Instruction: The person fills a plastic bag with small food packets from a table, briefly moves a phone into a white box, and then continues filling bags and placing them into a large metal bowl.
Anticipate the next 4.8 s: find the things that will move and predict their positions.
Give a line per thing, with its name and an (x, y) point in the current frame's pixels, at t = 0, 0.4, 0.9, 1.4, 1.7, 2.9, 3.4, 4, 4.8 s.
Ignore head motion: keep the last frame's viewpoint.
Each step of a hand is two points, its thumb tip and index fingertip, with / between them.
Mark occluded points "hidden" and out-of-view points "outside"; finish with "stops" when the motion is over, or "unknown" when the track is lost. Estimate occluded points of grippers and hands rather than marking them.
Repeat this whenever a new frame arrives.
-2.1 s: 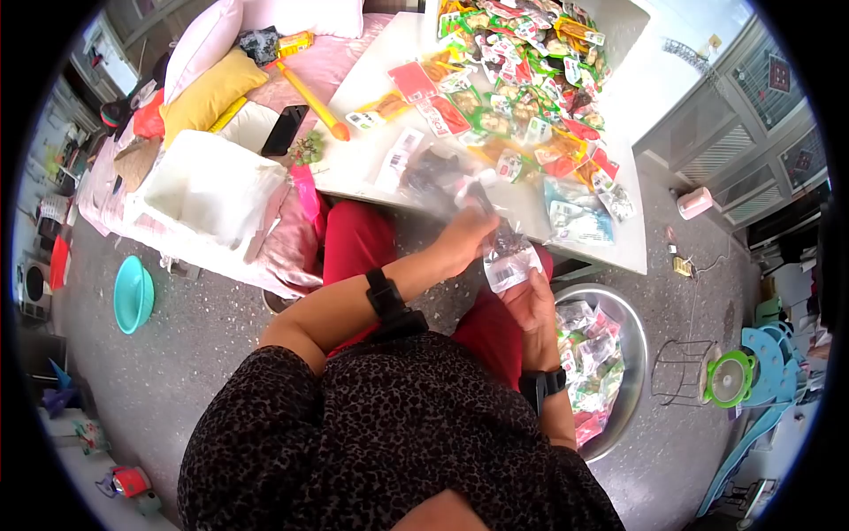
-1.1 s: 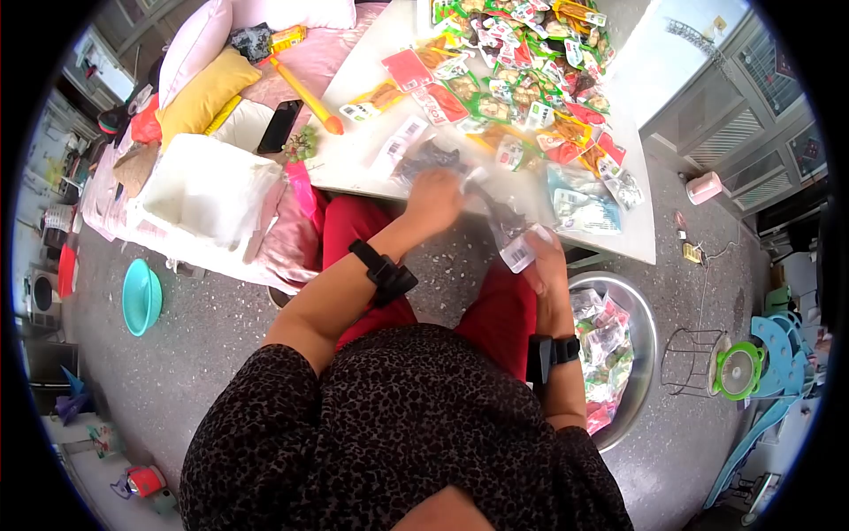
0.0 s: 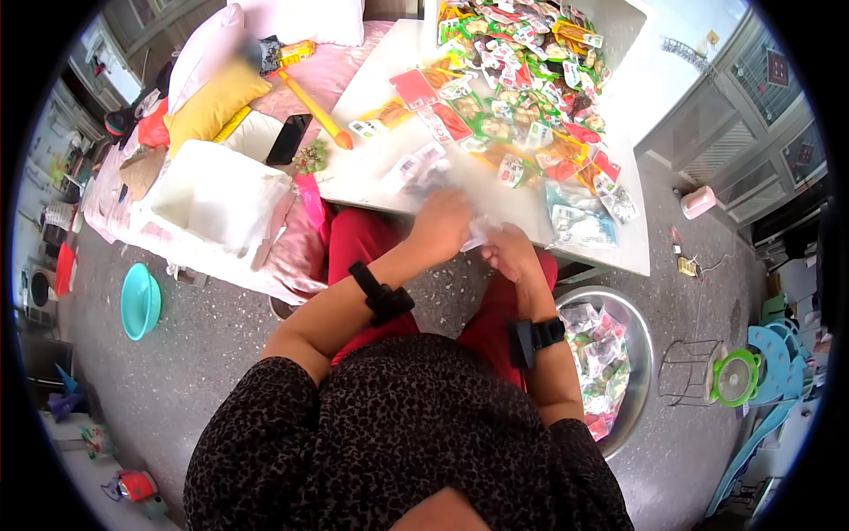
clear plastic bag of dark packets: (432, 181) (434, 184) (478, 218) (556, 275) (626, 347) hidden hidden hidden hidden
left hand: (465, 225)/(471, 211) (473, 230)/(475, 219) (489, 257)/(493, 245) (518, 304)/(527, 286) (459, 260)/(460, 249) (294, 126)/(288, 122) (299, 135)/(286, 126) (299, 134)/(281, 119) (300, 125)/(284, 121)
right hand: (488, 229)/(485, 232) (477, 213)/(477, 213) (516, 231)/(477, 222) (567, 296)/(567, 289) (631, 368)/(629, 360) (589, 300)/(598, 295) (567, 285)/(582, 276) stops

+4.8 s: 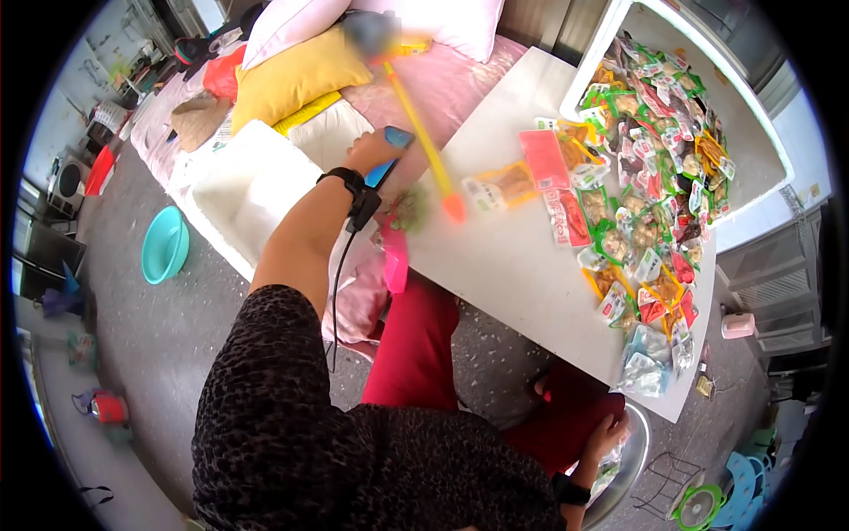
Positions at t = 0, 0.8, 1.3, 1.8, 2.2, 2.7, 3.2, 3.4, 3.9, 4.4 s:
clear plastic bag: hidden hidden (328, 247) (324, 248) (307, 253) (533, 401) (554, 356) (543, 329) (521, 303) (528, 301)
left hand: (401, 152)/(382, 136) (307, 248)/(300, 243) (296, 247)/(296, 243) (298, 251)/(296, 246) (276, 228)/(275, 225) (532, 369)/(548, 364) (524, 314)/(526, 316) (510, 288)/(509, 279) (546, 324)/(546, 314) (568, 346)/(556, 332)
right hand: (611, 416)/(625, 411) (609, 413)/(620, 408) (608, 415)/(618, 409) (607, 414)/(616, 407) (602, 412)/(613, 404) (599, 405)/(600, 392) (600, 370)/(598, 368) (590, 345)/(588, 344) (577, 316)/(581, 309) (573, 324)/(571, 317)

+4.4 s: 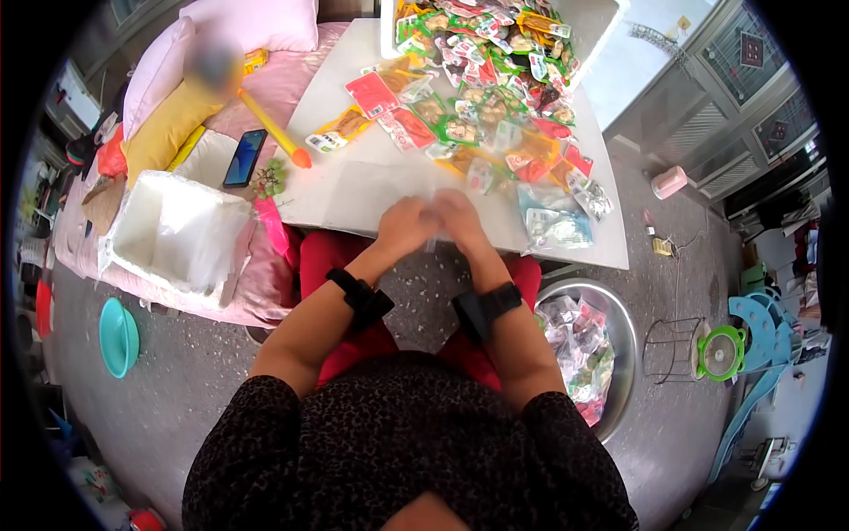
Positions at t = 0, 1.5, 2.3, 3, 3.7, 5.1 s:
clear plastic bag: (382, 199) (382, 199) (384, 200) (384, 192) (384, 183) (420, 192)
green snack packet: hidden (497, 175) (474, 212) (426, 199) (401, 180) (401, 182)
left hand: (439, 221)/(423, 215) (425, 224)/(423, 207) (436, 217)/(431, 217) (439, 219)/(436, 219) (432, 215)/(432, 212) (448, 123)/(454, 113)
right hand: (437, 203)/(434, 198) (523, 175)/(521, 169) (496, 218)/(494, 210) (453, 214)/(450, 214) (436, 206)/(437, 207) (474, 198)/(491, 182)

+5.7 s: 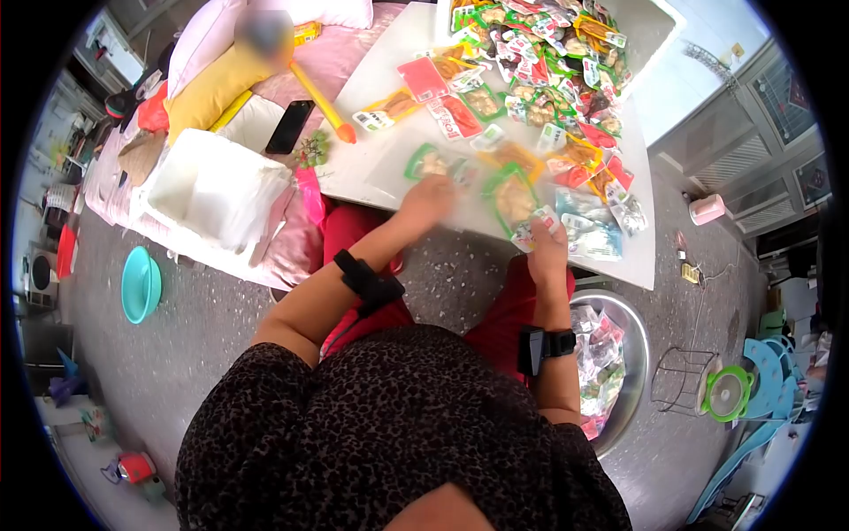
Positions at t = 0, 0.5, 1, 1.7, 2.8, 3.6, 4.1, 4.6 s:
clear plastic bag: (424, 173) (429, 173) (426, 172) (431, 180) (434, 192) stops
green snack packet: (520, 206) (518, 214) (513, 197) (474, 201) (432, 193) stops
green snack packet: (480, 100) (480, 100) (480, 100) (480, 100) (480, 100) (493, 110) (484, 110) (482, 185)
left hand: (458, 195)/(454, 184) (463, 211)/(462, 197) (461, 204)/(458, 204) (471, 218)/(468, 212) (463, 150)/(465, 143) (491, 113)/(492, 111) (471, 78)/(469, 84) (442, 163)/(447, 159)
right hand: (534, 219)/(532, 212) (535, 226)/(535, 217) (532, 210)/(531, 202) (490, 202)/(484, 195) (517, 195)/(521, 186) (517, 198)/(521, 188) (519, 197)/(522, 189) (526, 199)/(513, 182)

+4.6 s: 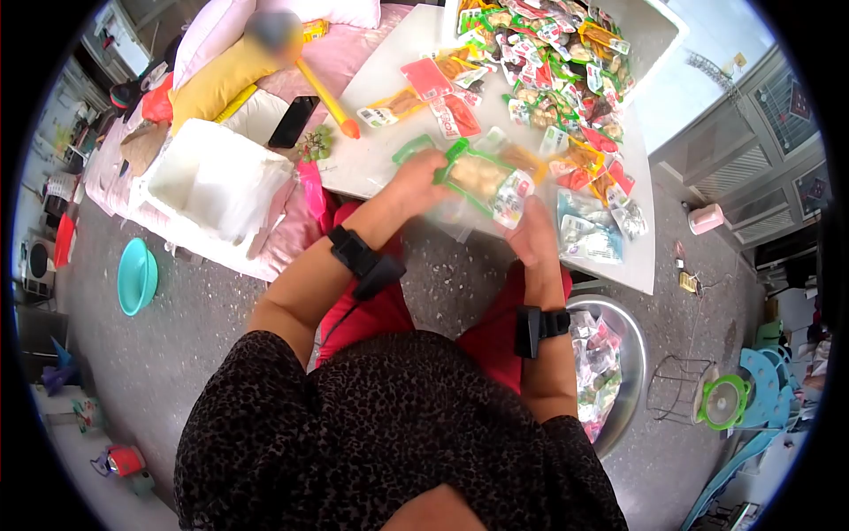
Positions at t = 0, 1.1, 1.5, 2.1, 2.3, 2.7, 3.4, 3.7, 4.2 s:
clear plastic bag: (440, 196) (440, 196) (425, 178) (438, 187) (436, 188) (442, 191) (481, 195) (468, 262) (536, 308)
green snack packet: (486, 182) (514, 226) (524, 233) (467, 211) (450, 198) (447, 189) hidden hidden hidden
left hand: (445, 159)/(450, 155) (497, 235)/(497, 220) (470, 214)/(464, 209) (479, 232)/(478, 225) (476, 238)/(475, 229) (487, 246)/(485, 238) (448, 191)/(453, 183) (458, 221)/(464, 214) (460, 251)/(465, 249)
right hand: (528, 197)/(516, 180) (534, 253)/(534, 245) (542, 252)/(540, 245) (500, 222)/(494, 212) (481, 229)/(478, 224) (484, 214)/(475, 201) (541, 217)/(543, 205) (514, 270)/(542, 228) (554, 317)/(555, 310)

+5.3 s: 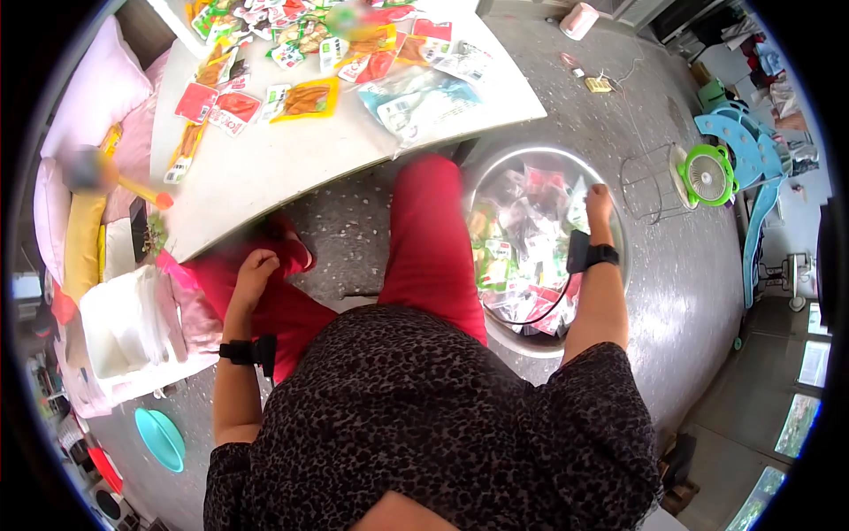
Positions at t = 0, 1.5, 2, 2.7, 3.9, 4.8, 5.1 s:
clear plastic bag: hidden (143, 321) (173, 281) (261, 190) (217, 188) stops
orange snack packet: (301, 100) (301, 100) (301, 100) (301, 100) (301, 100) (297, 119) (285, 137)
left hand: (275, 261)/(277, 258) (123, 333)/(126, 336) (169, 276)/(173, 271) (210, 211)/(213, 212) (264, 182)/(251, 161) (255, 186)/(253, 174) (252, 184)/(251, 173)
right hand: (592, 189)/(591, 187) (402, 201)/(398, 194) (359, 207)/(359, 195) (319, 180)/(317, 182) (267, 172)/(267, 176) (301, 122)/(304, 103) (282, 146)/(291, 126)

